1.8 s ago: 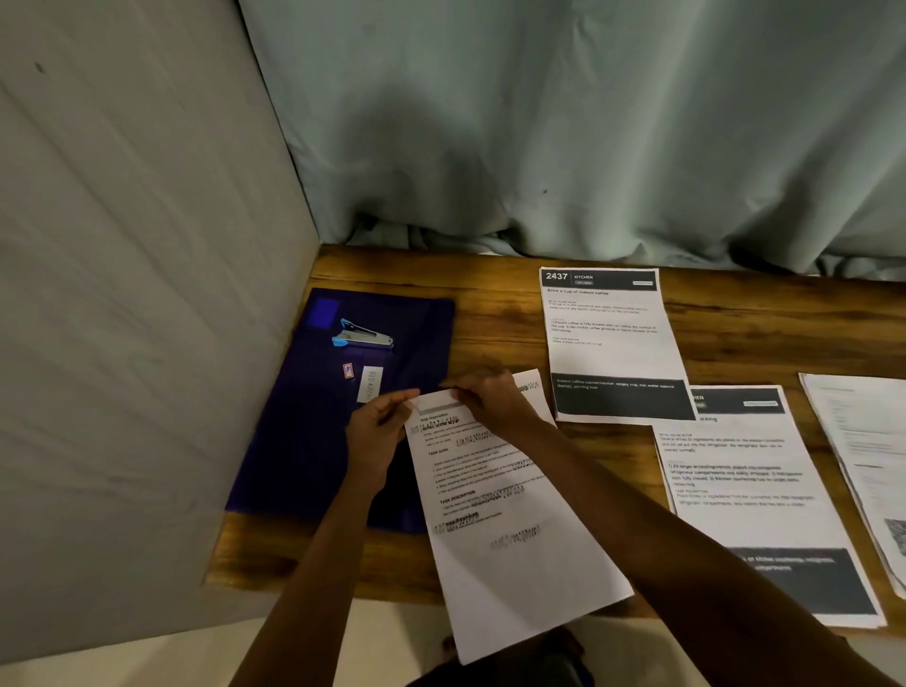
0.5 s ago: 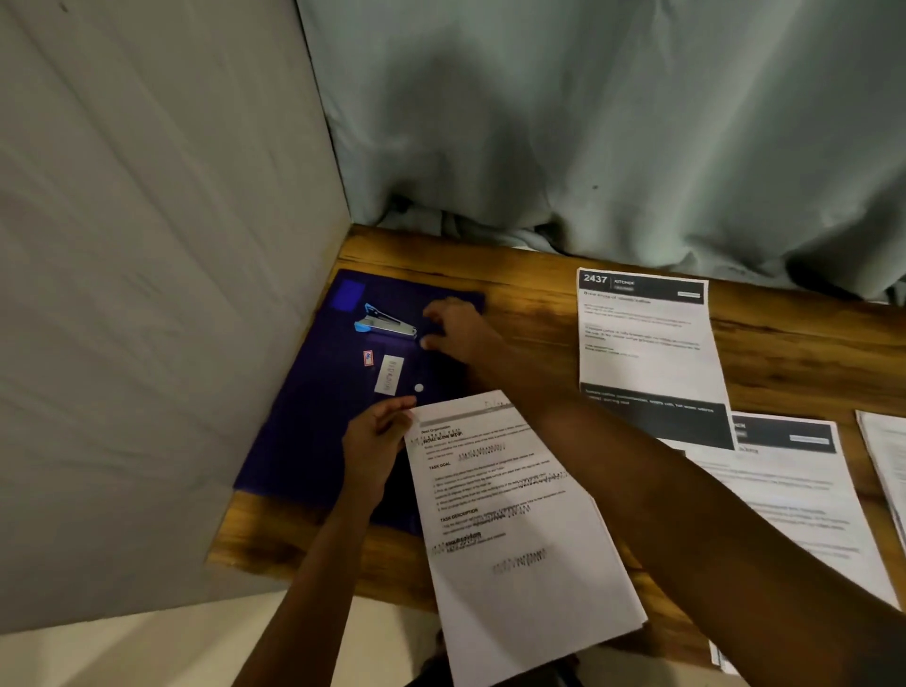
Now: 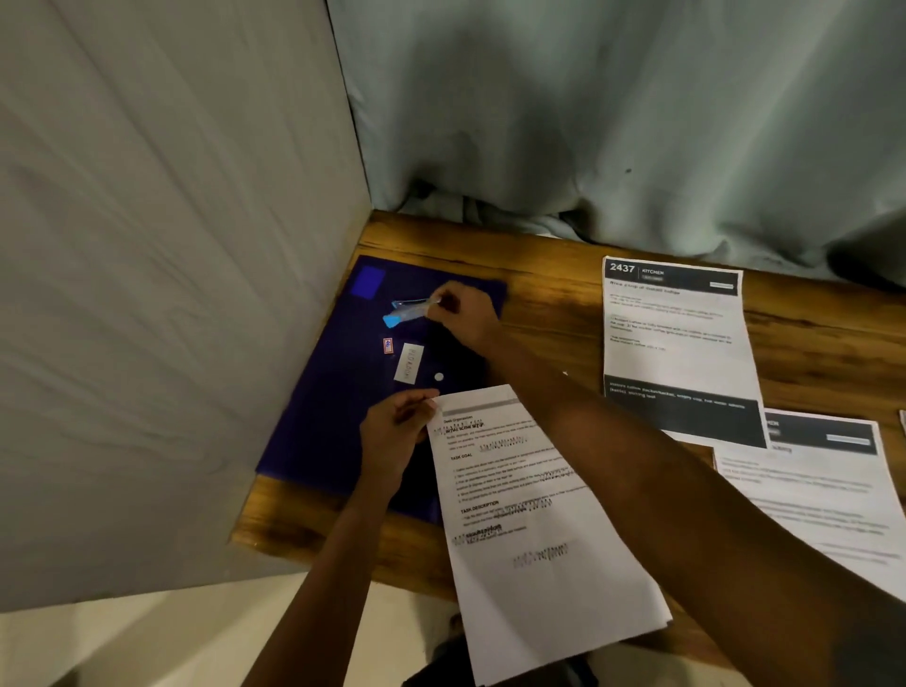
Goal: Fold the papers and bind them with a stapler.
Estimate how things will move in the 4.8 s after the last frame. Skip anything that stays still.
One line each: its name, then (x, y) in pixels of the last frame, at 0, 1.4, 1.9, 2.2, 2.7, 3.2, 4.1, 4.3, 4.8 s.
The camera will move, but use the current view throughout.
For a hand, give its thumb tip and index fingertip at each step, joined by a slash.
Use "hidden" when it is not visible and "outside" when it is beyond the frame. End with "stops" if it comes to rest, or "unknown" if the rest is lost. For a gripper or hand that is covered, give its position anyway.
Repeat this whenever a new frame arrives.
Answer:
small blue and silver stapler: (411, 312) (461, 377) (456, 376) (456, 372) (496, 328) (549, 344) (562, 354) stops
white paper set with smudged text: (532, 521) (536, 521) (532, 522) (531, 520) (530, 518) (501, 520) (504, 516) (503, 518) (497, 511)
left hand: (431, 405)/(433, 394) (439, 402)/(438, 394) (464, 417)/(449, 408) (458, 407)/(446, 410) (451, 411)/(446, 399) (439, 396)/(439, 387) (444, 412)/(426, 382) (442, 411)/(426, 384) (454, 402)/(421, 369)
right hand: (430, 310)/(433, 304) (462, 365)/(454, 357) (454, 366)/(448, 361) (456, 366)/(447, 359) (497, 320)/(490, 299) (547, 351)/(562, 337) (563, 477)/(579, 464) (577, 477)/(580, 468) (576, 472)/(580, 467)

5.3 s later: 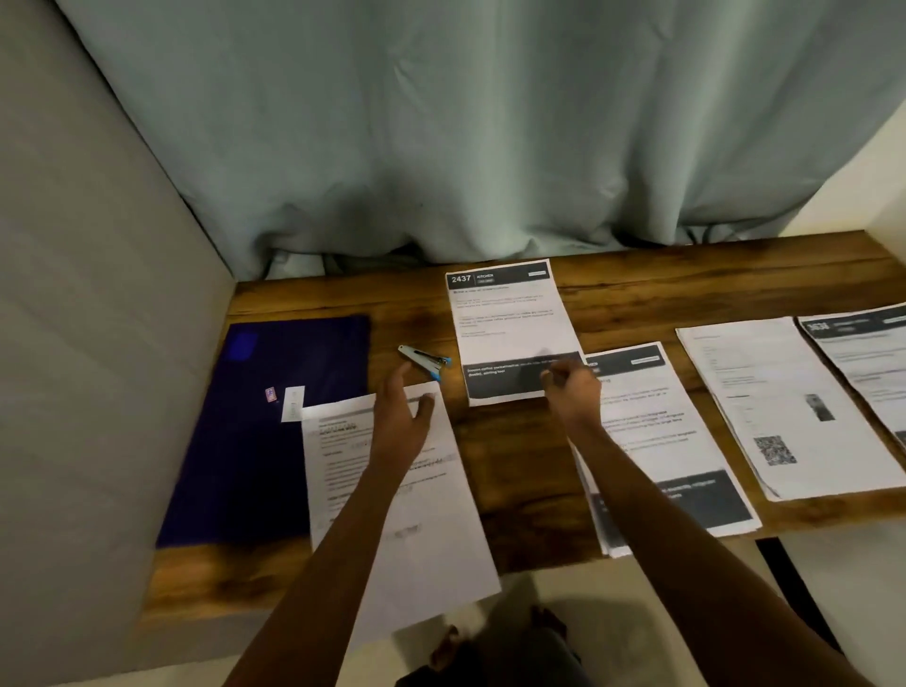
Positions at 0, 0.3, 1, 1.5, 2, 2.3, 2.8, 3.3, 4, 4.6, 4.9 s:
paper set headed 2437: (512, 329) (514, 331) (514, 337) (522, 327) (511, 323) (512, 338) (509, 345) (508, 406) (470, 481) (458, 503) (462, 502)
left hand: (431, 391)/(406, 363) (496, 374)/(469, 351) (498, 350)/(461, 340) (489, 336)/(481, 330) (475, 298)/(473, 287) (468, 328)/(468, 315) (463, 321)/(470, 318) (456, 291)/(466, 267) (395, 377)/(416, 374) (369, 397)/(380, 391) (371, 397)/(379, 397)
right hand: (547, 372)/(554, 369) (580, 343)/(584, 347) (560, 318)/(562, 319) (581, 327)/(578, 320) (576, 335)/(574, 318) (579, 318)/(579, 305) (582, 331)/(576, 320) (562, 371)/(552, 355) (517, 383)/(510, 380) (494, 380)/(492, 384) (490, 378)/(488, 380)

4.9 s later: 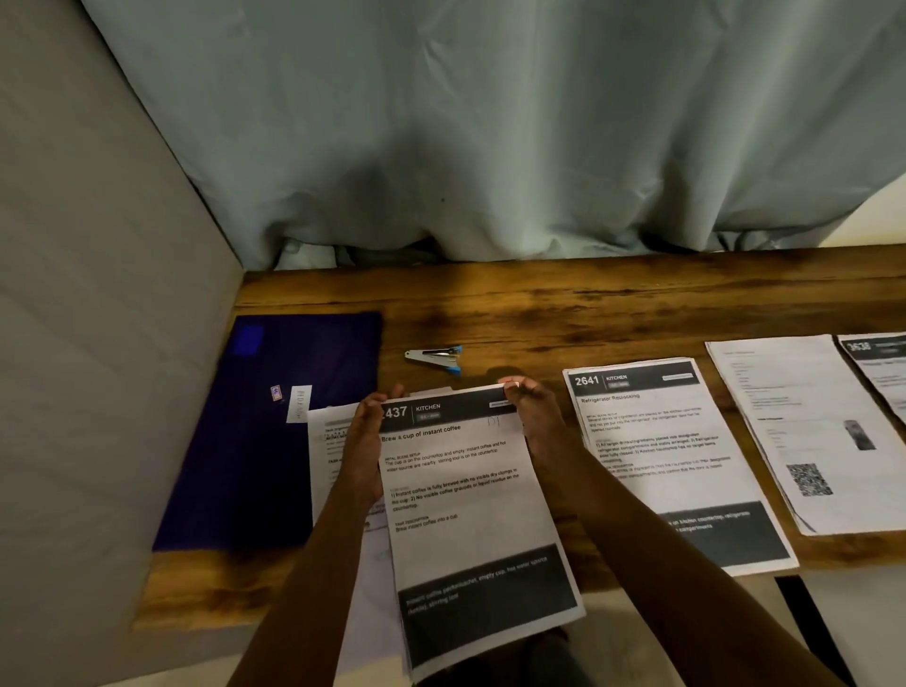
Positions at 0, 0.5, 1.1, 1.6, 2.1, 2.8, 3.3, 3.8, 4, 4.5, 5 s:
small blue and silver stapler: (435, 358) (435, 358) (435, 358) (435, 358) (425, 356) (429, 364) (423, 376) (422, 378) (416, 387) stops
left hand: (381, 403)/(391, 403) (387, 402)/(392, 405) (380, 403)/(386, 405) (380, 410)/(388, 403) (377, 410)/(383, 403) (381, 408)/(381, 404) (388, 403)/(388, 397) (387, 405)/(388, 399) (391, 403)/(391, 396) (412, 415)/(406, 411) (417, 426)/(406, 417)
right hand: (508, 387)/(505, 389) (470, 402)/(456, 385) (499, 385)/(493, 388) (511, 389)/(512, 394) (441, 362)/(433, 341) (427, 373)/(427, 353) (421, 383)/(418, 370) (414, 385)/(417, 370) (406, 392)/(413, 374) (418, 391)/(409, 382) (410, 390)/(408, 377)

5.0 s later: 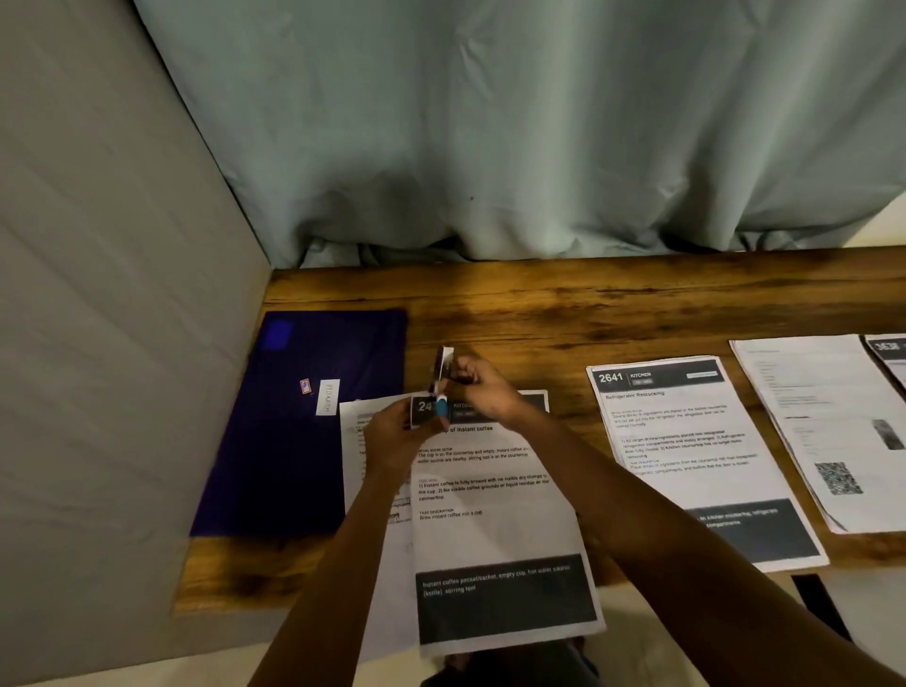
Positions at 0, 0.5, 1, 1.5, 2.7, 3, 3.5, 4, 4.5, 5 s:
small blue and silver stapler: (442, 381) (527, 353) (542, 376) stops
paper set headed 2437: (500, 511) (496, 513) (481, 507) (437, 499) (428, 499) stops
paper set headed 2641: (695, 456) (695, 456) (695, 456) (695, 456) (695, 456) (687, 462) (680, 469) (690, 444) (737, 317) (713, 330)
left hand: (446, 419)/(435, 409) (423, 408)/(423, 413) (405, 406)/(407, 412) (356, 408)/(347, 401) (566, 393)/(544, 361) (621, 426)/(601, 413) (630, 420)/(603, 417) (639, 399)/(604, 393) (679, 294)/(670, 288) (654, 315)/(644, 308)
right hand: (440, 383)/(437, 371) (539, 367)/(548, 362) (545, 371)/(545, 358) (502, 444)/(499, 429) (675, 430)/(683, 411) (751, 440)/(764, 424) (740, 434)/(747, 421) (753, 408)/(745, 406) (815, 315)/(804, 301) (792, 327)/(780, 315)

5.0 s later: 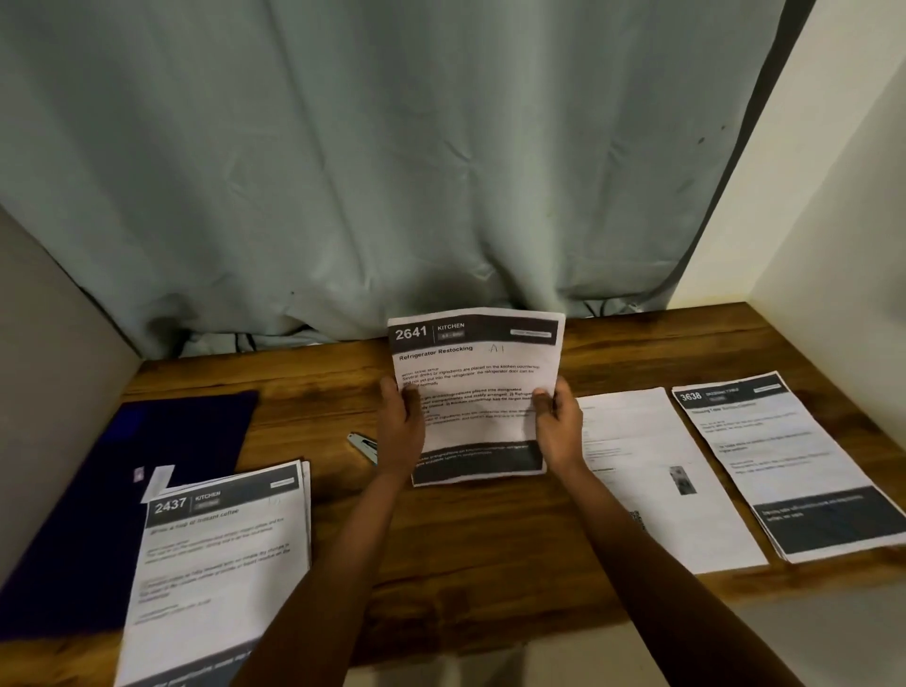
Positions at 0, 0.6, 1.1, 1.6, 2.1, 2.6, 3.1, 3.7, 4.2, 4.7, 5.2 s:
small blue and silver stapler: (364, 448) (364, 448) (364, 448) (364, 448) (364, 448) (364, 448) (368, 446) (409, 424) (429, 415) (406, 425) (402, 432)
paper set headed 2641: (476, 397) (470, 501) (468, 524) (473, 533) (472, 550) (449, 569) (443, 569) (446, 558) (449, 550) stops
left hand: (412, 388)/(410, 382) (408, 398)/(416, 378) (399, 430)/(407, 418) (393, 439)/(405, 434) (384, 454)/(398, 449) (361, 473)/(373, 469) (351, 481)/(361, 478) (363, 465)/(372, 462) (375, 453)/(378, 441) stops
right hand: (540, 390)/(537, 379) (515, 461)/(509, 463) (504, 431)/(505, 435) (485, 422)/(495, 396) (464, 429)/(457, 430) (455, 446)/(448, 444) (366, 458)/(366, 441) (417, 434)/(416, 413) (428, 428)/(423, 406) (402, 435)/(400, 416) (397, 442)/(395, 426)

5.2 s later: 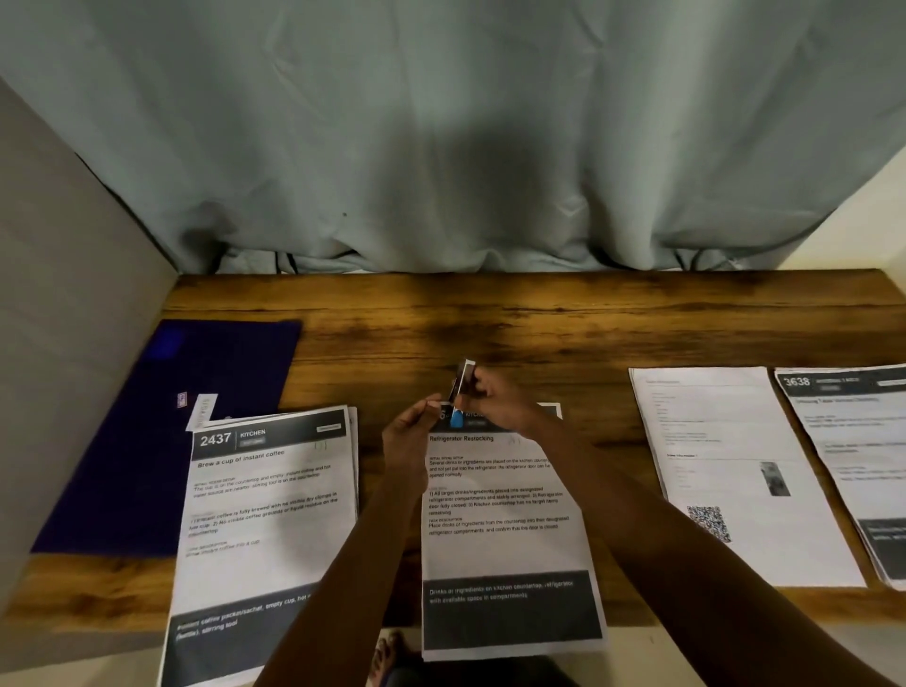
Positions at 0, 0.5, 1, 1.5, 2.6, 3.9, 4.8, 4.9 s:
small blue and silver stapler: (462, 392) (462, 391) (509, 339) (571, 391) (572, 401) stops
paper set headed 2437: (263, 530) (263, 530) (263, 530) (263, 530) (263, 530) (266, 567) hidden hidden
paper set headed 2641: (507, 521) (505, 519) (507, 520) (503, 523) (291, 523) (362, 476) (381, 463) (380, 462)
left hand: (437, 409)/(440, 400) (455, 419)/(451, 425) (453, 423)/(448, 424) (438, 425)/(437, 428) (215, 469)/(211, 448) (319, 460)/(311, 415) (363, 416)/(339, 379) (397, 402)/(374, 366)
right hand: (456, 403)/(454, 383) (456, 402)/(456, 386) (509, 350)/(510, 329) (580, 395)/(589, 403) (357, 473)/(361, 469) (410, 451)/(424, 445) (443, 446)/(475, 411) (465, 439)/(497, 407)

